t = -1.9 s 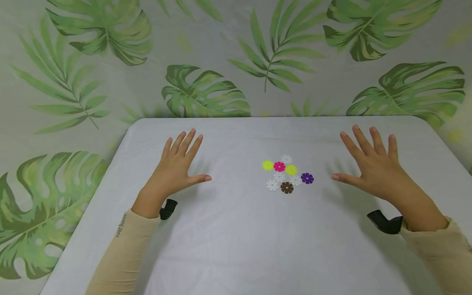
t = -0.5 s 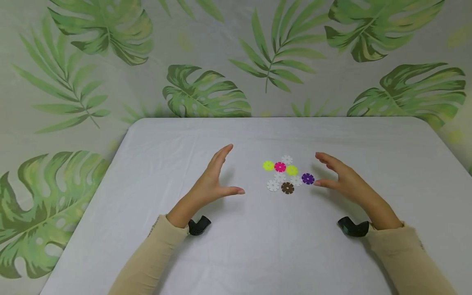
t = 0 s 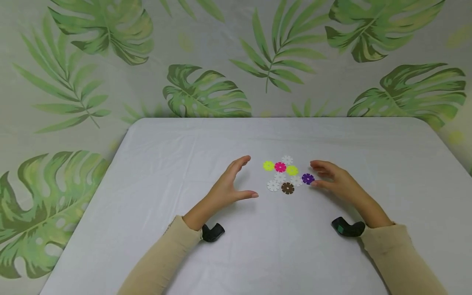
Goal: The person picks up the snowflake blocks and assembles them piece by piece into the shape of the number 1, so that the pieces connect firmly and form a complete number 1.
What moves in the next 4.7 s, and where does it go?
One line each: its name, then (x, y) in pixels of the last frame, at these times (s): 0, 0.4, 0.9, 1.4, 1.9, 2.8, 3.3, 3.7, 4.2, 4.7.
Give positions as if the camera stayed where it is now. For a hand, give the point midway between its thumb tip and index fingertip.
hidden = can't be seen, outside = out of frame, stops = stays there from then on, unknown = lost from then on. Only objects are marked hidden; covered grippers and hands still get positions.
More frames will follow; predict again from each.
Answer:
purple snowflake block: (308, 179) (308, 179) (308, 179) (309, 178) (310, 176) (296, 150) (283, 153) (282, 153) stops
white snowflake block: (274, 186) (274, 186) (274, 186) (274, 186) (273, 181) (271, 154) (271, 155) stops
left hand: (257, 175) (264, 178) (272, 183) (277, 185) (276, 181) (275, 156) stops
right hand: (313, 173) (312, 174) (310, 176) (310, 177) (312, 175) (301, 152) (289, 154) stops

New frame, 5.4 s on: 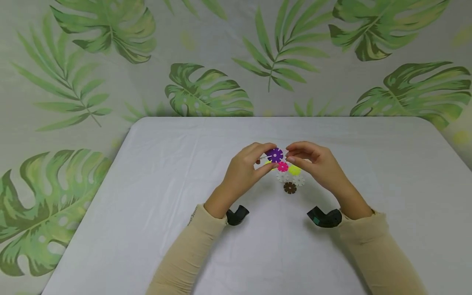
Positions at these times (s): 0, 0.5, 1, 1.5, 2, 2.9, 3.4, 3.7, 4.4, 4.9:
purple snowflake block: (275, 155) (274, 153) (273, 153) (272, 151) (272, 152) (272, 153) (272, 154) (272, 156) (270, 156) (266, 161)
white snowflake block: (299, 180) (299, 180) (299, 180) (298, 180) (297, 175) (289, 151) (284, 152) (282, 152) (280, 154) (276, 157)
right hand: (290, 155) (302, 168) (300, 175) (300, 179) (301, 174) (296, 152) (290, 153) (289, 154) (286, 154) (284, 157)

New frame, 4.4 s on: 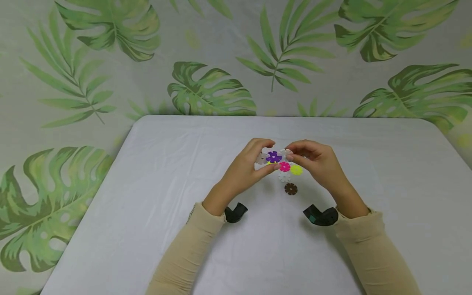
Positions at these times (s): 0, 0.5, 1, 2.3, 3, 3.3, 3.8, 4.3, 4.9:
purple snowflake block: (274, 157) (269, 162) (265, 161) (261, 157) (262, 158) (262, 158) (263, 158) (265, 162) (263, 159)
white snowflake block: (285, 155) (280, 158) (278, 158) (273, 153) (274, 155) stops
brown snowflake block: (291, 189) (291, 189) (291, 189) (291, 187) (296, 161) (291, 155) (285, 154) stops
right hand: (290, 155) (287, 158) (291, 156) (293, 186) (300, 161) (297, 155) (290, 156) (288, 160) (291, 155)

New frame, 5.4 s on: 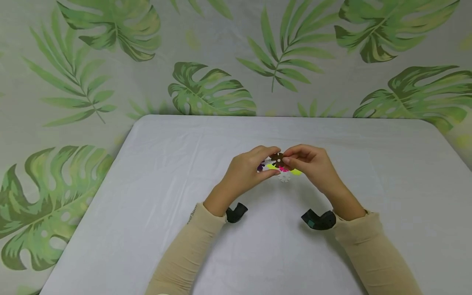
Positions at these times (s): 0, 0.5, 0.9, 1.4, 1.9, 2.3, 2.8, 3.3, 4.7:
neon yellow snowflake block: (296, 171) (296, 171) (296, 171) (296, 171) (296, 171) (298, 164) (296, 152) (286, 152) (284, 153)
right hand: (287, 159) (290, 154) (297, 158) (298, 166) (298, 168) (301, 160) (300, 151) (293, 154) (291, 154)

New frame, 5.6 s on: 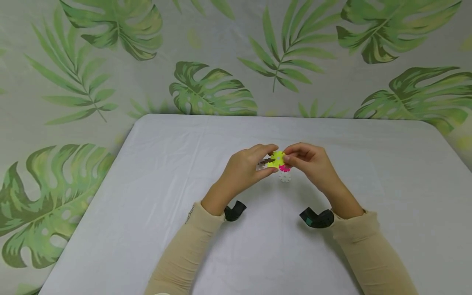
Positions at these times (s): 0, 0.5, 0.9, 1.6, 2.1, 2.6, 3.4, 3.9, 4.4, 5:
neon yellow snowflake block: (278, 157) (275, 158) (273, 155) stops
white snowflake block: (285, 177) (285, 177) (285, 177) (285, 177) (284, 176) (286, 172) (289, 151) (282, 152) stops
right hand: (287, 156) (285, 155) (291, 155) (287, 171) (285, 176) (288, 170) (291, 151) (287, 153) stops

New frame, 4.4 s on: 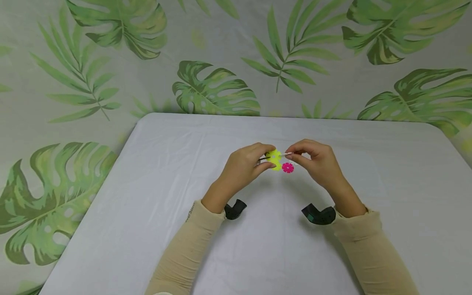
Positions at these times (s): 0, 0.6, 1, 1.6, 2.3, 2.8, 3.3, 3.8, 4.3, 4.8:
neon yellow snowflake block: (274, 156) (275, 155) (275, 158) (270, 162) stops
white snowflake block: (285, 153) (287, 152) (286, 154) (281, 158) stops
pink snowflake block: (288, 168) (288, 168) (288, 168) (288, 168) (288, 168) (288, 168) (290, 168) (295, 156) (293, 154) (290, 157)
right hand: (289, 157) (292, 155) (291, 155) (286, 157) (293, 151) (291, 162) (292, 167) (298, 155) (296, 157) (292, 159)

